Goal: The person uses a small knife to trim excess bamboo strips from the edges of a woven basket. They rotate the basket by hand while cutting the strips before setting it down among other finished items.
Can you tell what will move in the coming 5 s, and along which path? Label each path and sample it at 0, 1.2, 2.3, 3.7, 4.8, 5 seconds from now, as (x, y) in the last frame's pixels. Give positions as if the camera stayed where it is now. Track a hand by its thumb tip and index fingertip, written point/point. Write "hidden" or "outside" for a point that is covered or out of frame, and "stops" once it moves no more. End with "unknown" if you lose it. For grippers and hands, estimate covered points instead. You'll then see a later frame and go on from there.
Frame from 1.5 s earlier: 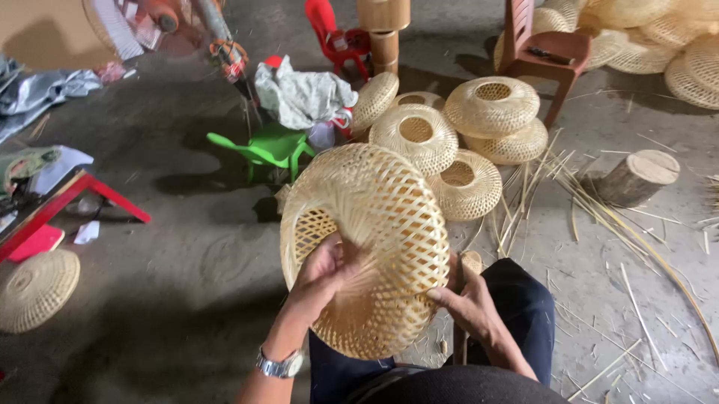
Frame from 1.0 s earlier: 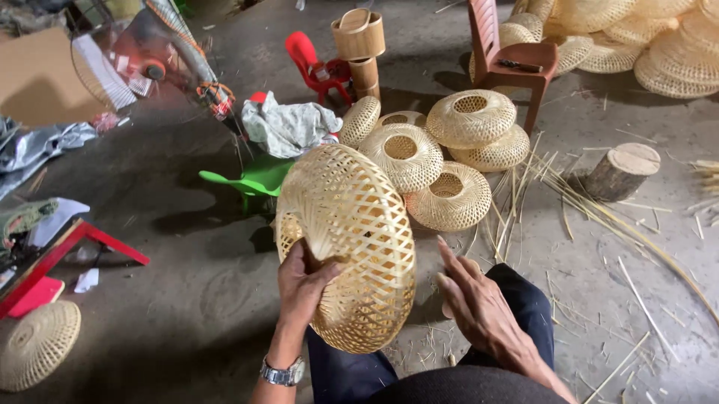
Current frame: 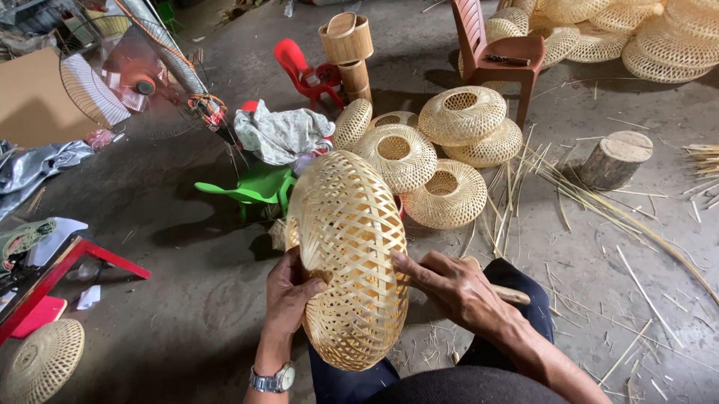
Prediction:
round woven bamboo basket: (347, 258) (360, 251) (372, 278) (336, 265) stops
small wooden-handled knife: (470, 285) (460, 292) (551, 255) (445, 322) stops
left hand: (324, 282)/(315, 244) (318, 278)/(320, 236) (327, 271)/(338, 238) (353, 300)/(358, 292) (357, 289)/(353, 287) (348, 284)/(355, 286)
right hand: (414, 288)/(397, 254) (435, 280)/(431, 238) (539, 219)/(533, 213) (417, 312)/(424, 256) (416, 317)/(425, 259) (415, 318)/(424, 260)

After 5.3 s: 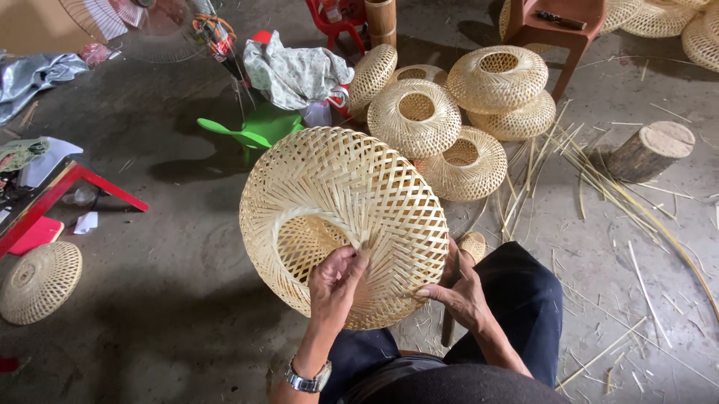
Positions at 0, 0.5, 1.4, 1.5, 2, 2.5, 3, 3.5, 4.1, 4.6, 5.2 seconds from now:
round woven bamboo basket: (344, 227) (341, 230) (323, 205) (320, 206) (312, 212) (336, 213) (319, 190) (315, 188) (333, 199) (326, 205) (296, 201)
small wooden-handled knife: (452, 300) (448, 305) (466, 306) (463, 286) (465, 301) (442, 295) (460, 314) (453, 307) (444, 279) (452, 265) (431, 274)
left hand: (363, 256)/(366, 259) (335, 246)/(346, 262) (358, 231)/(349, 227) (355, 233)/(348, 228) (344, 238)/(341, 222) (334, 257)/(337, 228) (316, 206)/(307, 195) (316, 202)/(305, 190) (326, 210)/(317, 196) (331, 217)/(321, 203) (340, 241)/(321, 219)
right hand: (421, 294)/(442, 235) (417, 301)/(436, 241) (453, 271)/(458, 246) (436, 279)/(469, 237) (431, 276)/(442, 256) (400, 278)/(418, 216) (448, 280)/(445, 285) (447, 273)/(438, 292) (406, 263)/(405, 217) (427, 236)/(429, 203) (409, 251)/(422, 206)

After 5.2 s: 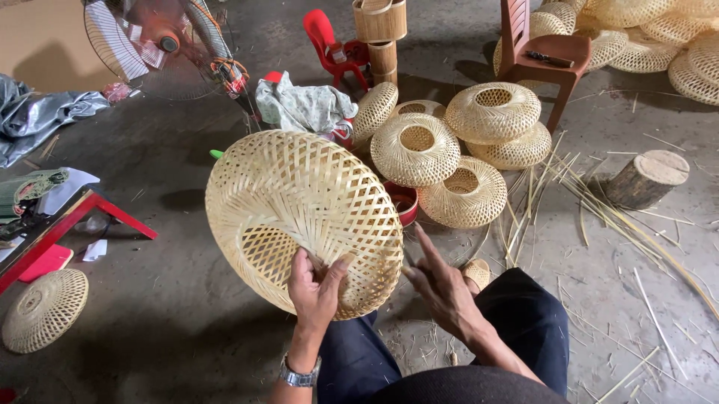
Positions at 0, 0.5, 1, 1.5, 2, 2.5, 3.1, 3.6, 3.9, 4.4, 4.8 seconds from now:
round woven bamboo basket: (304, 223) (292, 236) (299, 245) (289, 243) (306, 241) (326, 244) (333, 247) (339, 247) (327, 242) (331, 243) (341, 245)
small wooden-handled knife: (433, 294) (431, 301) (457, 299) (426, 283) (457, 264) (471, 258) (471, 271) (485, 282) (470, 297) (454, 285) (457, 281)
left hand: (345, 261)/(327, 240) (356, 277)/(332, 257) (356, 283)/(331, 262) (362, 286)/(332, 268) (357, 288)/(323, 266) (355, 287)/(340, 263) (352, 288)/(342, 259) (376, 290)/(362, 262) (376, 282)/(355, 257) (367, 289)/(351, 272) (364, 295)/(349, 268)
right hand: (411, 271)/(423, 228) (399, 263)/(402, 226) (436, 258)/(443, 232) (394, 261)/(398, 217) (404, 259)/(401, 210) (426, 265)/(396, 237) (432, 250)/(423, 214) (451, 268)/(432, 243) (447, 276)/(443, 247) (433, 266)/(440, 223) (430, 265)/(420, 234)

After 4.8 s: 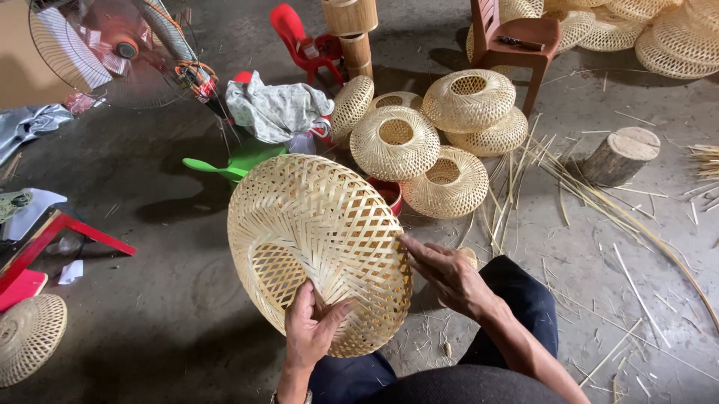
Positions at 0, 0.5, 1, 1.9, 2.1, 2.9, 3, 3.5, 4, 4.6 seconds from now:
round woven bamboo basket: (320, 254) (317, 252) (317, 251) (320, 261) (306, 279) (293, 284) (293, 284) (299, 278) stops
small wooden-handled knife: (440, 281) (439, 286) (456, 300) (445, 285) (443, 298) (437, 298) (428, 296) (423, 296) (417, 295) hidden
left hand: (347, 304)/(330, 276) (342, 303)/(327, 277) (356, 313)/(346, 296) (345, 250)/(353, 261) (343, 247)/(353, 261) (344, 254)/(355, 258) (343, 255)/(357, 273) (324, 260)/(336, 260) (336, 262)/(347, 265) (329, 263)/(342, 288)
right hand: (412, 266)/(399, 235) (415, 265)/(418, 226) (429, 251)/(431, 226) (431, 250)/(432, 216) (406, 271)/(410, 239) (391, 280)/(379, 244) (389, 282)/(380, 247) (448, 246)/(454, 213) (384, 284)/(387, 234) (424, 258)/(415, 232)

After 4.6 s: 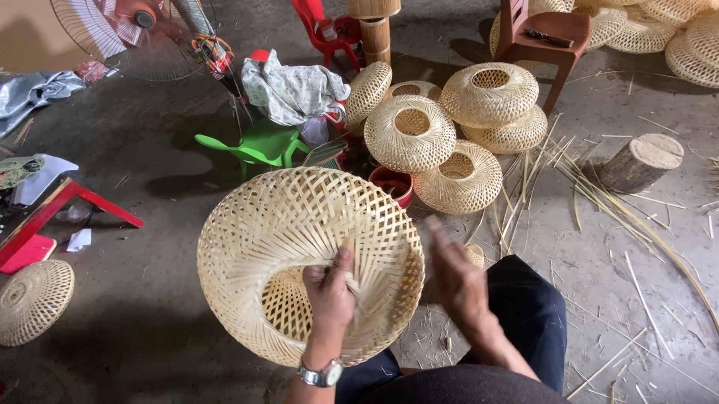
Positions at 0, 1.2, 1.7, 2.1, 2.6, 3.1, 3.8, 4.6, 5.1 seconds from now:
round woven bamboo basket: (311, 267) (314, 230) (295, 227) (300, 239) (318, 241) (299, 242) (293, 249) (289, 260) (314, 261)
small wooden-handled knife: hidden (437, 298) (434, 292) (433, 293) (475, 288) (436, 311) (416, 291) (411, 293) (451, 296)
left hand: (342, 251)/(352, 277) (374, 268)/(351, 253) (372, 272)/(348, 252) (371, 272)/(350, 261) (373, 267)/(352, 254) (373, 257)/(351, 254) (373, 269)/(365, 263) (375, 276)/(337, 259) (369, 280)/(358, 267)
right hand: (436, 254)/(430, 227) (414, 281)/(428, 237) (412, 277)/(425, 231) (408, 272)/(405, 234) (424, 275)/(413, 243) (401, 300)/(388, 267) (390, 274)/(394, 228) (387, 276)/(386, 233) (404, 277)/(388, 243)

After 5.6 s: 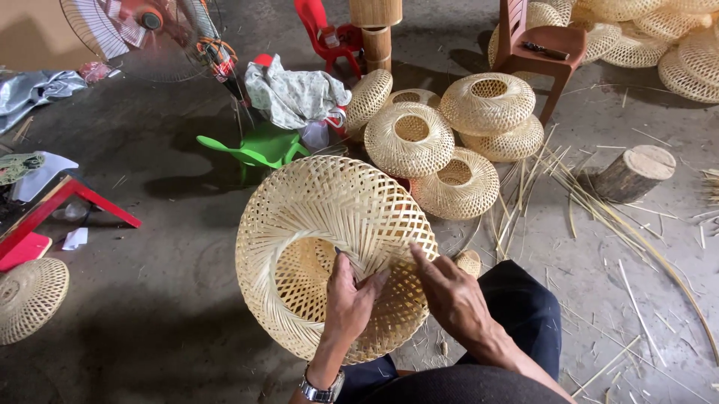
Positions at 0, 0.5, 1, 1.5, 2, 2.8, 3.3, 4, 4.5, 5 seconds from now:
round woven bamboo basket: (336, 259) (328, 251) (318, 248) (335, 250) (321, 242) (336, 229) (324, 226) (311, 225) (309, 229) (315, 233)
small wooden-handled knife: (455, 301) (445, 295) (466, 304) (473, 313) (521, 303) (452, 294) (452, 282) (433, 300) (427, 302) (430, 306)
left hand: (385, 269)/(370, 249) (379, 266)/(360, 250) (379, 267)/(360, 260) (385, 271)/(366, 251) (361, 261)/(348, 243) (345, 249)/(337, 237) (356, 253)/(342, 252) (370, 268)/(344, 266) (372, 267)/(342, 267) (357, 269)/(331, 274)
right hand: (421, 276)/(414, 246) (423, 276)/(432, 231) (416, 273)/(409, 240) (446, 265)/(444, 234) (505, 260)/(509, 251) (423, 272)/(432, 249) (416, 260)/(423, 229) (398, 256)/(419, 211) (394, 259)/(414, 220) (402, 252)/(407, 224)

